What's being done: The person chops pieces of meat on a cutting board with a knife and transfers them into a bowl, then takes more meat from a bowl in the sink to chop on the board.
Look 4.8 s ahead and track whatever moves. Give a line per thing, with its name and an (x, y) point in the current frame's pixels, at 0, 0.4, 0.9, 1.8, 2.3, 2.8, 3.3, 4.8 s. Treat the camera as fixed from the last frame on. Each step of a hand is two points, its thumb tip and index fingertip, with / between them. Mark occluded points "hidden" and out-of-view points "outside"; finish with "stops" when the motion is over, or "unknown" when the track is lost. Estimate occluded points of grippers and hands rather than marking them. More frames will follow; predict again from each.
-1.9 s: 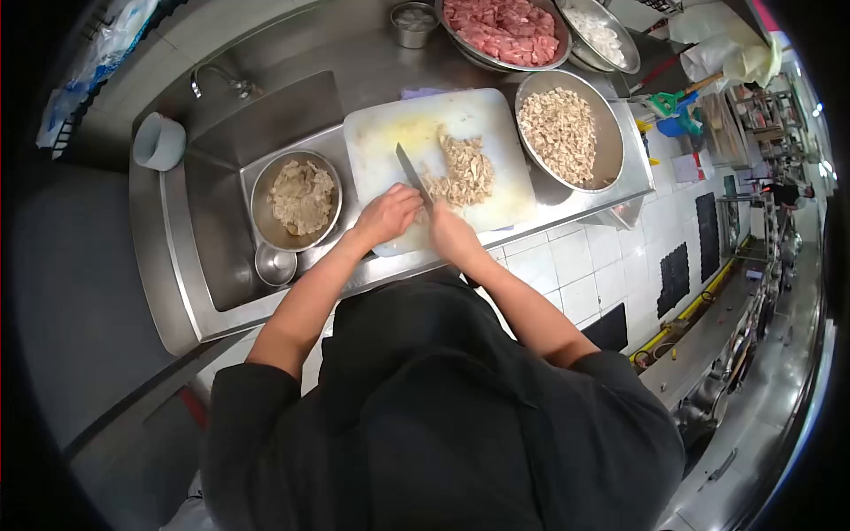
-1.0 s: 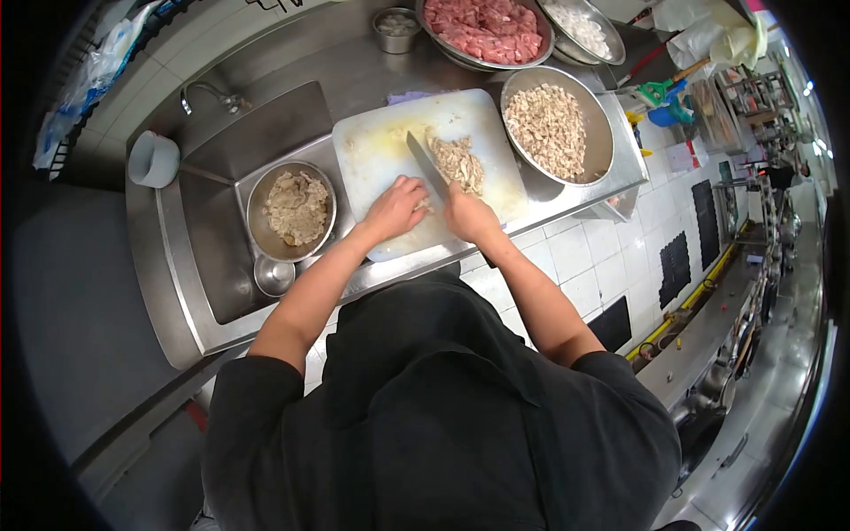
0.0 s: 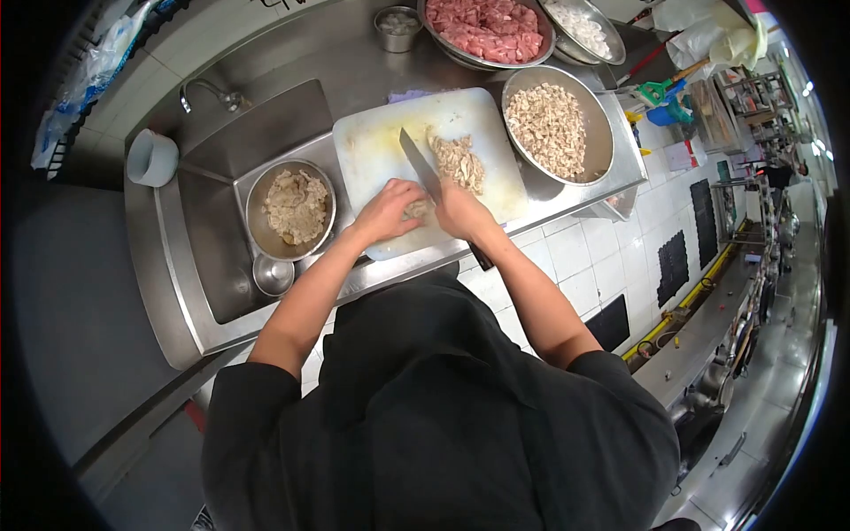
large kitchen knife: (421, 166) (412, 173) (409, 171) (394, 169) (384, 182) (390, 204) (421, 171) (431, 179)
handful of pale cooked meat: (417, 210) (422, 208) (413, 208) (397, 207) hidden hidden hidden hidden
left hand: (418, 214)/(424, 197) (412, 214)/(417, 205) (409, 215)/(414, 206) (393, 215)/(398, 206) (385, 216)/(390, 209) (309, 212)/(311, 208) (289, 218)/(272, 212) (430, 201)/(431, 192)
right hand: (442, 203)/(447, 194) (437, 206)/(438, 196) (424, 217)/(429, 207) (420, 201)/(422, 191) (406, 220)/(413, 211) (411, 228)/(422, 221) (425, 201)/(438, 197) (466, 229)/(468, 220)

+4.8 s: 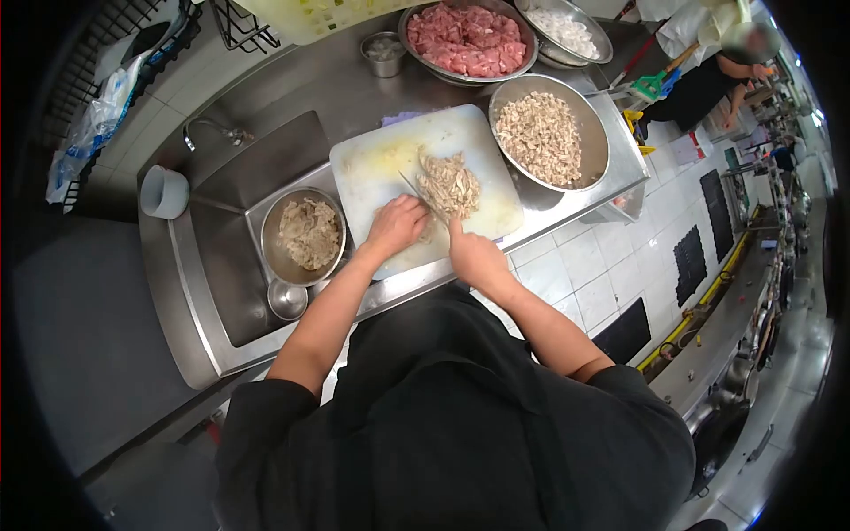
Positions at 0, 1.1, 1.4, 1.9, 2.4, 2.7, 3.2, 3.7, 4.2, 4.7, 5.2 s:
large kitchen knife: (424, 199) (406, 194) (404, 198) (426, 196) (420, 192) (405, 191) (408, 189) (403, 187) (402, 188) (403, 197) (417, 212)
left hand: (426, 220)/(426, 212) (418, 224)/(419, 216) (414, 223)/(415, 216) (419, 230)/(413, 207) (417, 233)/(418, 218) (419, 228)/(415, 222) (421, 224)/(419, 217) (414, 227)/(419, 215) (412, 230)/(414, 221) stops
right hand: (461, 245)/(462, 236) (435, 233)/(437, 224) (432, 238)/(433, 225) (448, 228)/(453, 225) (450, 228)/(452, 217) (434, 223)/(431, 211) (425, 211)/(430, 207) (429, 222)/(429, 213) (434, 226)/(433, 217) (432, 237)/(433, 228) (449, 247)/(449, 235)

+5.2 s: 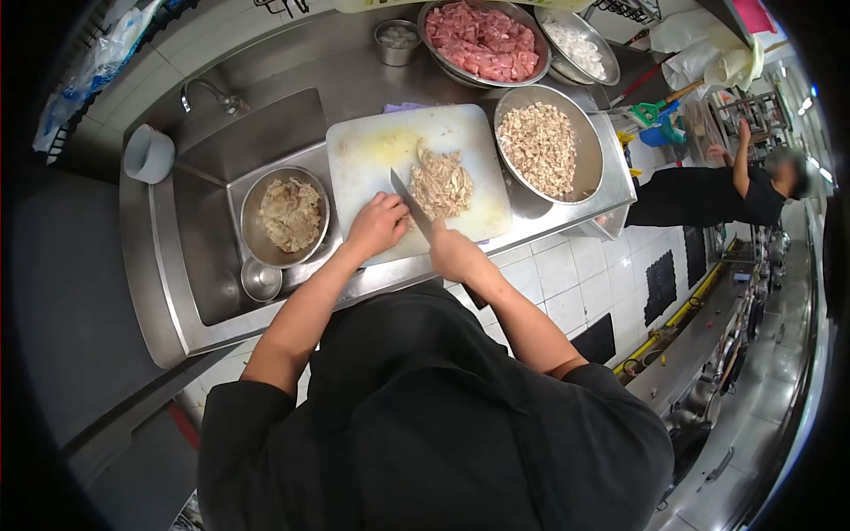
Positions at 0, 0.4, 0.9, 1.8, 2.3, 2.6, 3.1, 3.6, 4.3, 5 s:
large kitchen knife: (412, 204) (407, 201) (393, 174) (389, 189) (381, 179) (385, 180) (375, 187) (378, 167) (392, 207) (385, 210)
handful of pale cooked meat: (408, 222) (408, 224) (402, 222) (397, 221) hidden hidden hidden (380, 217) (400, 239) (396, 242)
left hand: (403, 222)/(404, 214) (402, 224)/(405, 215) (397, 230)/(401, 220) (391, 222)/(395, 213) (386, 222)/(388, 214) (387, 224)/(388, 216) (381, 224)/(386, 215) (375, 220)/(380, 206) (393, 248)/(396, 238) (389, 251)/(391, 242)
right hand: (441, 244)/(441, 232) (431, 239)/(432, 229) (417, 217)/(417, 199) (413, 220)/(412, 207) (400, 218)/(404, 210) (399, 216)/(408, 207) (405, 233)/(404, 220) (396, 206)/(404, 198) (428, 241)/(427, 227) (413, 243)/(412, 232)

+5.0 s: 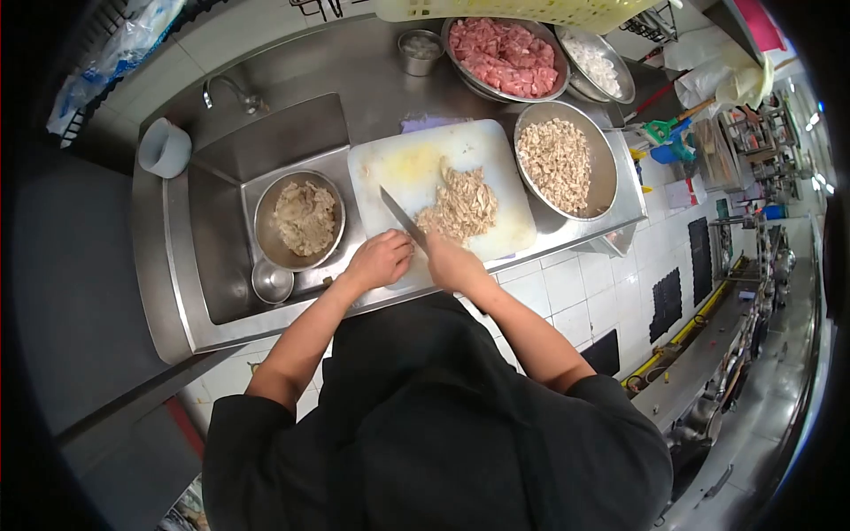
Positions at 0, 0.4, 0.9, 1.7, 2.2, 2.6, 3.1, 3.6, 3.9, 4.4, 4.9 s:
large kitchen knife: (405, 219) (430, 206) (434, 206) (420, 190) (423, 204) (415, 194) (421, 211) (420, 215) (422, 206) (416, 196) (414, 197)
handful of pale cooked meat: (414, 251) (413, 254) (431, 233) (427, 231) (423, 233) hidden hidden hidden hidden hidden hidden
left hand: (407, 260)/(409, 251) (405, 264)/(408, 250) (424, 238)/(427, 230) (420, 239)/(425, 232) (417, 231)/(420, 225) (423, 240)/(427, 234) (416, 240)/(421, 234) stops
right hand: (431, 253)/(431, 242) (446, 240)/(453, 233) (460, 248)/(460, 236) (442, 240)/(441, 228) (444, 245)/(446, 233) (433, 240)/(437, 229) (428, 257)/(431, 244) (426, 261)/(430, 245) (430, 253)/(434, 234) (420, 238)/(427, 225) (422, 246)/(426, 233)

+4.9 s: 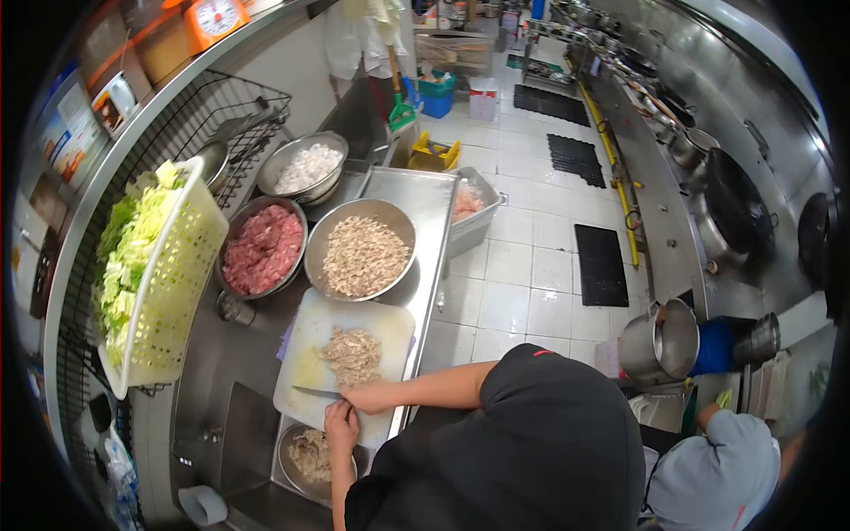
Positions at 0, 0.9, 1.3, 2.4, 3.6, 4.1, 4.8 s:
large kitchen knife: (321, 392) (339, 389) (332, 383) (326, 390) (320, 383) (327, 376) (336, 388)
left hand: (353, 411)/(351, 403) (354, 412)/(351, 407) (356, 395)/(352, 393) (347, 406)/(347, 400) (308, 431)/(305, 427) (339, 469)/(335, 470) (308, 441)/(306, 433)
right hand: (360, 407)/(354, 397) (373, 395)/(360, 388) (374, 393)/(363, 386) (360, 399)/(352, 391) (351, 394)/(351, 383) (349, 392)/(351, 381) (360, 398)/(365, 388)

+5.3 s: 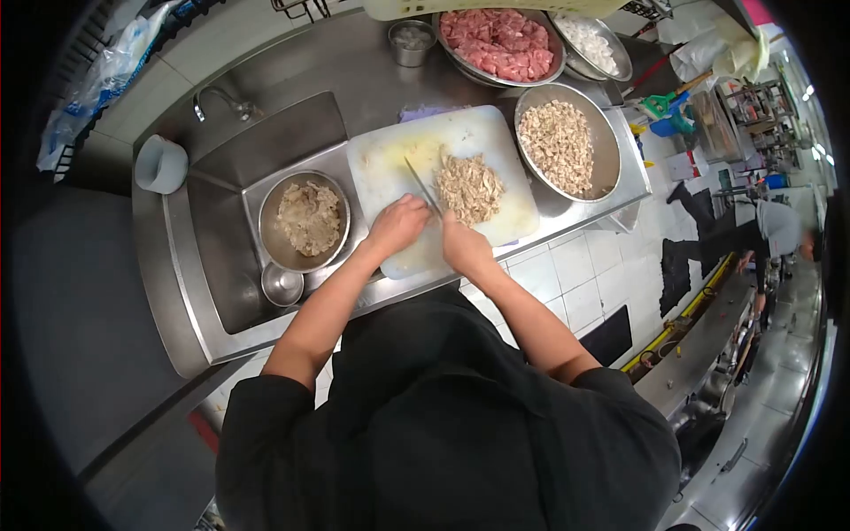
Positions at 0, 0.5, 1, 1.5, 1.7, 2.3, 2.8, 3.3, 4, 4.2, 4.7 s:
large kitchen knife: (425, 190) (423, 183) (418, 173) (419, 185) (423, 194) (413, 206) (411, 204) (400, 205) (392, 209) (387, 213) (400, 210)
handful of pale cooked meat: (432, 219) (428, 221) (421, 227) (417, 227) (412, 230) (413, 227) (409, 231) (407, 233) hidden hidden hidden
left hand: (422, 220)/(428, 215) (422, 220)/(424, 214) (415, 224)/(422, 220) (413, 227)/(419, 222) (410, 224)/(416, 219) (408, 228)/(411, 218) (406, 227)/(410, 219) (402, 229)/(406, 221) (393, 236)/(395, 228) stops
right hand: (452, 237)/(452, 223) (446, 223)/(445, 211) (436, 220)/(441, 212) (430, 234)/(435, 220) (432, 228)/(436, 219) (438, 258)/(439, 248) (442, 248)/(440, 239) (433, 249)/(432, 239) (432, 254)/(428, 244) (428, 254)/(424, 244) (439, 240)/(435, 229)

